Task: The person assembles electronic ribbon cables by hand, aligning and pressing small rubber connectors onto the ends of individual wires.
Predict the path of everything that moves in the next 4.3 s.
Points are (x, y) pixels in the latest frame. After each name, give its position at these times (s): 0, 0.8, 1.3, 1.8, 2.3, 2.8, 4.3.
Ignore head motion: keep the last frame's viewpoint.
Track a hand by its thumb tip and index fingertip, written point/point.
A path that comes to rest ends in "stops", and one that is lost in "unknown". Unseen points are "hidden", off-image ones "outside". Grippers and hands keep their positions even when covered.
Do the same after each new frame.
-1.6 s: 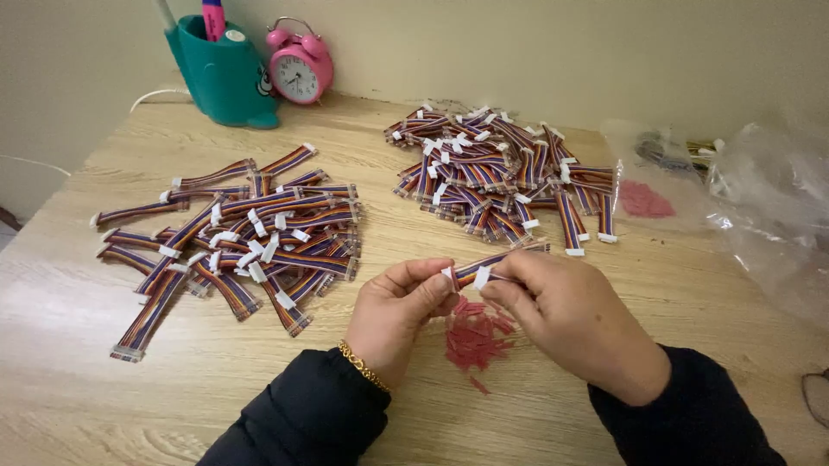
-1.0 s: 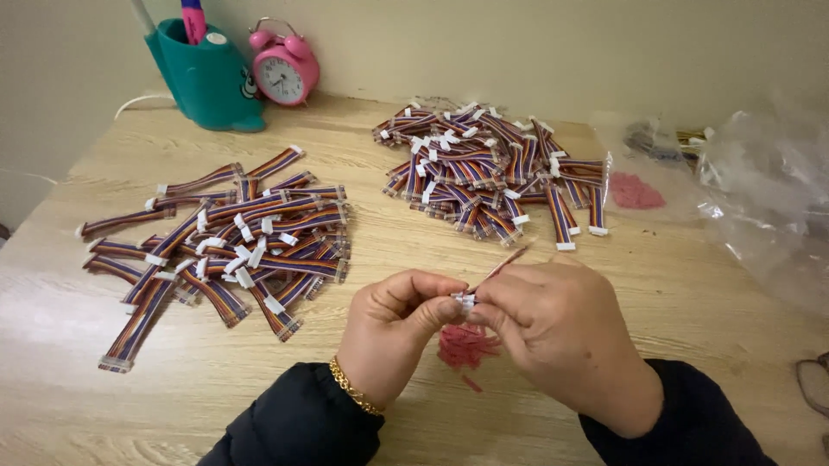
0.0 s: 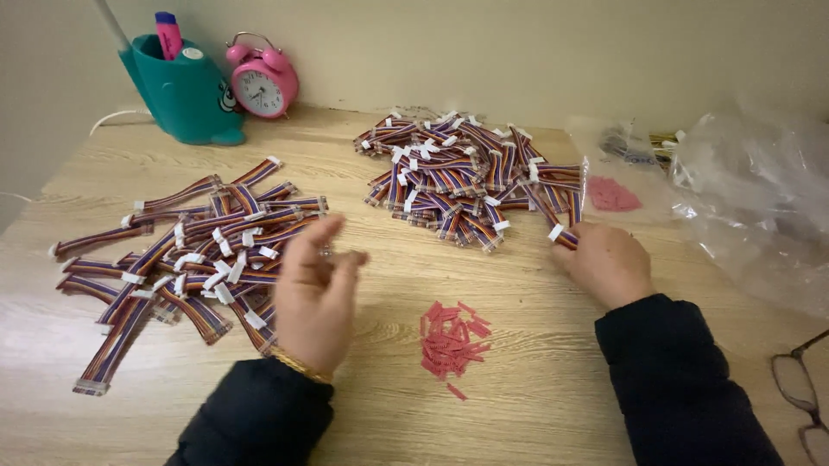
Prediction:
striped ribbon cable with white connector: (567, 238) (507, 263) (479, 295) (475, 296) (481, 285) (498, 259) (465, 309)
striped ribbon cable with white connector: (541, 207) (402, 283) (399, 313) (413, 310) (415, 302) (425, 294) (423, 298)
left hand: (354, 260)/(342, 217) (417, 282)/(423, 266) (403, 273)/(397, 245) (402, 271)/(400, 247) (385, 261)/(391, 243) (383, 265)/(394, 249) (428, 297)/(415, 282)
right hand: (548, 249)/(569, 241) (475, 271)/(472, 266) (470, 309)/(477, 302) (467, 306)/(455, 295) (464, 306)/(471, 290) (481, 269)/(485, 264) (441, 312)/(424, 288)

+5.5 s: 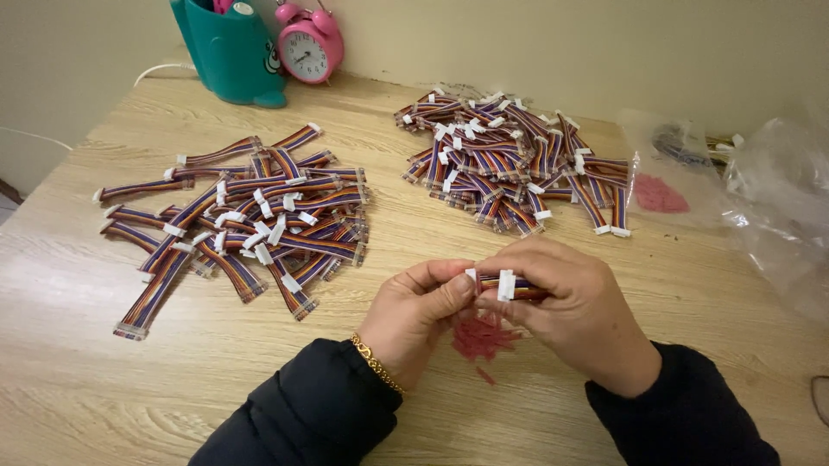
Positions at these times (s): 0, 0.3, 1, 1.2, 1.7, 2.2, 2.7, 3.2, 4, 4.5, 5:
striped ribbon cable with white connector: (523, 289) (510, 288) (501, 289) (506, 296) (515, 290) (498, 277) (605, 225) (579, 231) (579, 250) (565, 241) (540, 265)
striped ribbon cable with white connector: (490, 280) (480, 285) (516, 276) (522, 274) (523, 272) (498, 262) (386, 237) (270, 211) stops
striped ribbon cable with white connector: (587, 203) (587, 203) (587, 203) (587, 203) (587, 203) (587, 203) (585, 198) (561, 184) (509, 276) (490, 260) (475, 258)
left hand: (467, 285)/(469, 273) (463, 280)/(464, 268) (476, 290)/(479, 277) (484, 295)/(485, 286) (476, 289)/(480, 276) (463, 275)/(471, 266) (265, 174)/(241, 150) (481, 293)/(474, 244) (483, 300)/(485, 299) (458, 273)/(461, 256) (439, 262)/(433, 243)
right hand: (481, 302)/(479, 272) (475, 295)/(469, 269) (493, 298)/(513, 310) (499, 298)/(537, 322) (509, 294)/(532, 314) (484, 290)/(484, 297) (586, 225)/(599, 229) (545, 241)/(545, 247) (533, 262)/(540, 278) (529, 242)/(539, 278) (516, 286)/(515, 281)

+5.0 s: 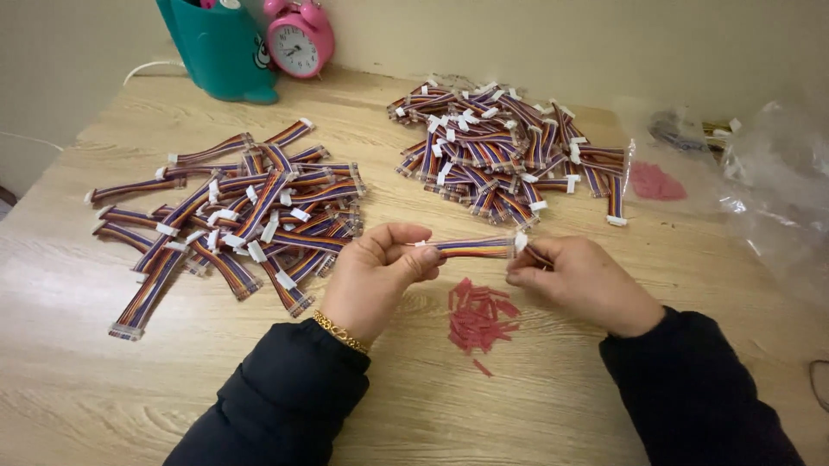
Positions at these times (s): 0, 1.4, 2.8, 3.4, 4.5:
striped ribbon cable with white connector: (535, 254) (545, 255) (504, 290) (520, 282) (506, 303)
striped ribbon cable with white connector: (469, 249) (449, 225) (467, 272) (483, 281) (524, 276)
left hand: (433, 253)/(428, 235) (416, 232)/(410, 223) (470, 278)/(458, 247) (463, 284)/(460, 249) (484, 312)/(487, 299)
right hand: (511, 275)/(510, 271) (517, 286)/(502, 274) (477, 302)/(472, 268) (482, 301)/(475, 273) (506, 301)/(518, 320)

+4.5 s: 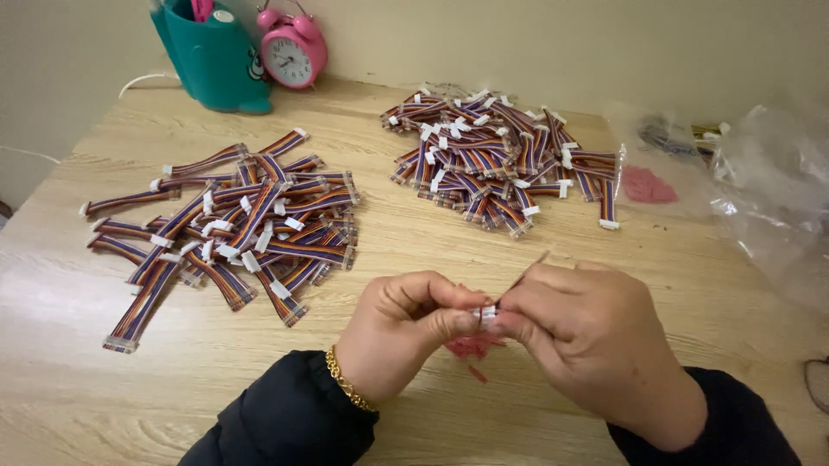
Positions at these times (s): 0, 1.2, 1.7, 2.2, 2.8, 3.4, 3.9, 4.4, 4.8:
striped ribbon cable with white connector: (497, 312) (623, 223) (657, 225) (513, 278) (519, 282) (525, 277) (529, 287) (545, 257) (557, 257)
striped ribbon cable with white connector: (514, 285) (331, 249) stops
striped ribbon cable with white connector: (607, 199) (612, 195) (583, 240) (458, 295) (461, 281) (465, 281) (446, 251) (440, 245) (451, 257)
left hand: (477, 321)/(479, 307) (300, 209)/(293, 173) (467, 293)/(455, 245) (454, 279)/(445, 271) (440, 272)/(438, 268) (436, 263)/(439, 270) (400, 244)/(407, 241) (394, 240)/(401, 239) (408, 251)/(414, 247)
right hand: (497, 310)/(509, 328) (596, 229)/(612, 225) (634, 250)/(607, 219) (489, 311)/(476, 277) (485, 301)/(514, 314) (492, 294)/(528, 311) (510, 312)/(519, 299) (522, 269)/(514, 273) (526, 274)/(520, 283)

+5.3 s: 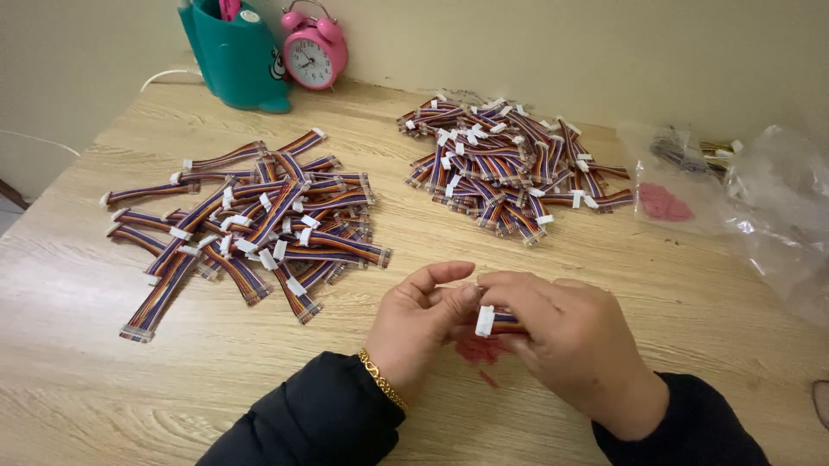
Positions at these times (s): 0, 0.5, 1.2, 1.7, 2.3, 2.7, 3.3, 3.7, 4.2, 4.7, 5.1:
striped ribbon cable with white connector: (503, 322) (513, 314) (524, 300) (512, 315) (596, 234) (543, 240) (633, 226) (582, 247) (591, 231) (544, 282) (490, 366)
striped ribbon cable with white connector: (482, 293) (480, 294) (491, 294) (497, 311) (327, 198) (323, 202) (316, 210) stops
striped ribbon cable with white connector: hidden hidden hidden hidden (518, 222) (514, 220) (555, 264) (510, 278) (514, 272) (458, 223) (462, 233)
left hand: (474, 291)/(469, 273) (479, 292)/(468, 270) (474, 297)/(477, 285) (496, 318)/(494, 313) (295, 187)/(296, 178) (351, 211)/(335, 175) (466, 286)/(457, 247) (486, 308)/(490, 317) (480, 303)/(482, 299) (417, 247)/(427, 246) (423, 252)/(431, 248)
right hand: (479, 330)/(480, 302) (487, 333)/(476, 282) (513, 305)/(523, 305) (512, 316)/(522, 323) (573, 241)/(586, 237) (520, 255)/(530, 219) (591, 234)/(597, 257) (544, 248)/(546, 272) (559, 231)/(551, 247) (519, 306)/(510, 299) (484, 396)/(502, 370)

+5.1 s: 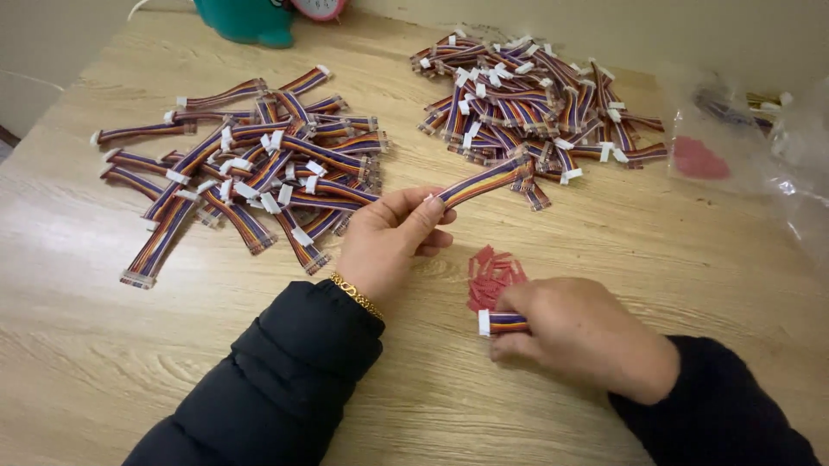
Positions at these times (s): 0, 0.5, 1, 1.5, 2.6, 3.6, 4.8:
striped ribbon cable with white connector: (503, 322) (571, 269) (599, 221) (610, 213) (553, 265) (548, 260) (600, 173)
striped ribbon cable with white connector: (481, 183) (486, 190) (494, 201) (497, 206) (511, 257) (516, 246) hidden
left hand: (438, 202)/(446, 198) (443, 208)/(452, 203) (451, 217)/(458, 212) (453, 219)/(461, 216) (498, 263)/(497, 239) (487, 254)/(491, 238) (298, 122)/(272, 91)
right hand: (495, 352)/(515, 327) (535, 292)/(547, 291) (559, 237)/(543, 260) (565, 230)/(560, 238) (516, 282)/(508, 254) (536, 265)/(543, 276) (569, 187)/(584, 185)

